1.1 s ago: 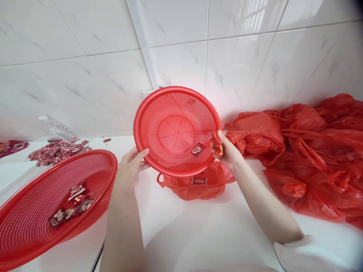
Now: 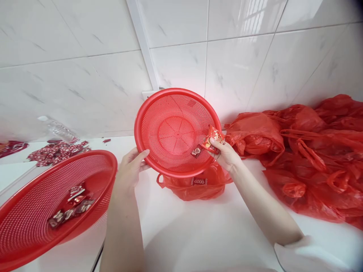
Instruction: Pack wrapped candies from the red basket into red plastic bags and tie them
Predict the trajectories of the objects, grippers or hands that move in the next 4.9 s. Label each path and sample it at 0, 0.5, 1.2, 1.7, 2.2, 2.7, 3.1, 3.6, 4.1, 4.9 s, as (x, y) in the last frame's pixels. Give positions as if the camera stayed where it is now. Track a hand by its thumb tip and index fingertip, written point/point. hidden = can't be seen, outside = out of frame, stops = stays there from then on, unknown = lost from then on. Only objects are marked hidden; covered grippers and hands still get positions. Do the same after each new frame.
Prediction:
red perforated plastic basket: (178, 133) (178, 134) (175, 131) (175, 130) (193, 134) (178, 134) (162, 138) (159, 135) (171, 133) (168, 125)
orange-red candy packet: (213, 141) (216, 139) (204, 166) (205, 184) stops
dark red wrapped candy: (197, 152) (197, 152) (197, 152) (197, 152) (205, 163) (209, 158) (213, 151) (200, 169) hidden hidden
small red wrapped candy: hidden hidden hidden hidden hidden (184, 158) (184, 158) (184, 158) (184, 158) (195, 164)
left hand: (150, 150)/(151, 147) (150, 149)/(151, 147) (150, 149)/(150, 146) (149, 148)/(150, 146) (157, 151)/(158, 148) (144, 148)/(147, 145) (129, 152)/(129, 152) (128, 149)/(129, 148) (138, 150)/(141, 147) (129, 146)/(131, 145)
right hand: (210, 138)/(209, 138) (211, 139)/(211, 136) (206, 174)/(206, 170) (202, 162)/(203, 166) (202, 167)/(204, 166) (205, 173)/(195, 172) (214, 142)/(209, 148) (202, 176)/(199, 171) (198, 163)/(195, 161) (201, 166)/(194, 167)

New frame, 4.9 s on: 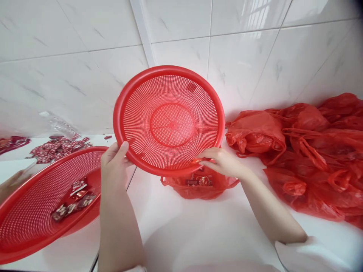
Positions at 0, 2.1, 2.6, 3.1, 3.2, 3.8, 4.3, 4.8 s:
red perforated plastic basket: (170, 122) (154, 145) (131, 137) (26, 210) (28, 220) (45, 221) (56, 211) (56, 211)
red perforated plastic basket: (58, 200) (52, 202) (113, 168) (153, 146) (154, 145) (155, 144) stops
left hand: (130, 142)/(132, 141) (128, 168)/(124, 169) unknown
right hand: (202, 163)/(195, 164) (178, 154)/(173, 158) (194, 154)/(180, 162) (106, 205)/(101, 213) (101, 214)/(95, 223) (100, 209)/(101, 212) (143, 209)/(135, 199) (235, 169)/(227, 154)

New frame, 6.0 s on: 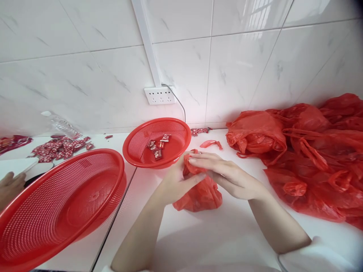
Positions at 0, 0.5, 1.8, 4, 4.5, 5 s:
red plastic bag with candies: (197, 190) (200, 197) (196, 196) (215, 189) outside hidden
left hand: (207, 174)/(208, 160) (196, 163)/(203, 176) (182, 165)/(189, 161) (192, 175)/(193, 170) stops
right hand: (212, 175)/(190, 163) (206, 171)/(197, 160) (199, 180)/(188, 157) (226, 193)/(210, 187) outside unknown

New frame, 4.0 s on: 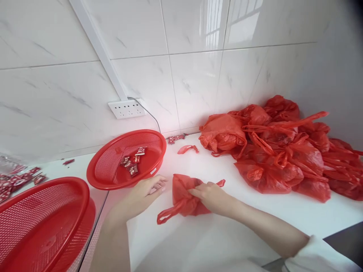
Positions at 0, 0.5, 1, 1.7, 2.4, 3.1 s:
red plastic bag with candies: (189, 196) (300, 105) hidden hidden hidden hidden
red bag stuffed with plastic bags: (223, 134) (223, 134) (223, 134) (222, 133) (215, 143) (192, 163)
left hand: (167, 186)/(170, 181) (166, 185)/(168, 182) (166, 186)/(168, 183) (162, 190)/(165, 187) (163, 183)/(166, 177) (159, 169)/(165, 162)
right hand: (205, 196)/(190, 194) (308, 127)/(303, 110) unknown

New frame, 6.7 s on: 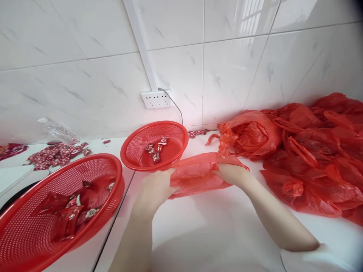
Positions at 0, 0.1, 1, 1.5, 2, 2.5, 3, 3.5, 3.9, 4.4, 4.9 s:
red perforated plastic basket: (155, 146) (155, 146) (155, 146) (155, 146) (155, 146) (155, 146) (155, 146) (155, 146) (153, 143) (166, 133) (175, 131)
thin red plastic bag: (199, 174) (198, 171) (204, 176) (203, 181) (203, 185) (198, 195) (195, 188) (192, 174) (194, 181) stops
red and white wrapped candy: hidden hidden hidden hidden hidden hidden hidden (163, 139) (163, 139) (163, 139) (189, 161)
left hand: (178, 181)/(179, 174) (179, 178)/(180, 173) (175, 166)/(185, 172) unknown

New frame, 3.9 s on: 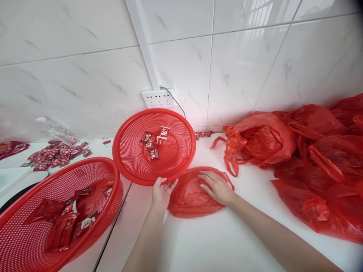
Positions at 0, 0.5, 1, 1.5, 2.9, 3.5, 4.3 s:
red perforated plastic basket: (154, 147) (168, 136) (178, 134) (168, 134) (175, 129) (183, 130) (206, 132)
red and white wrapped candy: (164, 132) (164, 132) (193, 168) (201, 174) (210, 192) (210, 192) hidden
dark red wrapped candy: hidden hidden hidden hidden (191, 165) (203, 168) hidden
left hand: (167, 177)/(168, 173) (179, 182)/(180, 177) (182, 184)/(182, 174) (178, 182)/(180, 176) (182, 184)/(182, 173) (184, 186)/(184, 175) (192, 193)/(192, 183)
right hand: (203, 184)/(198, 177) (207, 186)/(201, 176) (194, 176)/(191, 162) (202, 174)/(202, 175) (204, 172)/(196, 169) (205, 171)/(197, 163) (195, 186)/(191, 160)

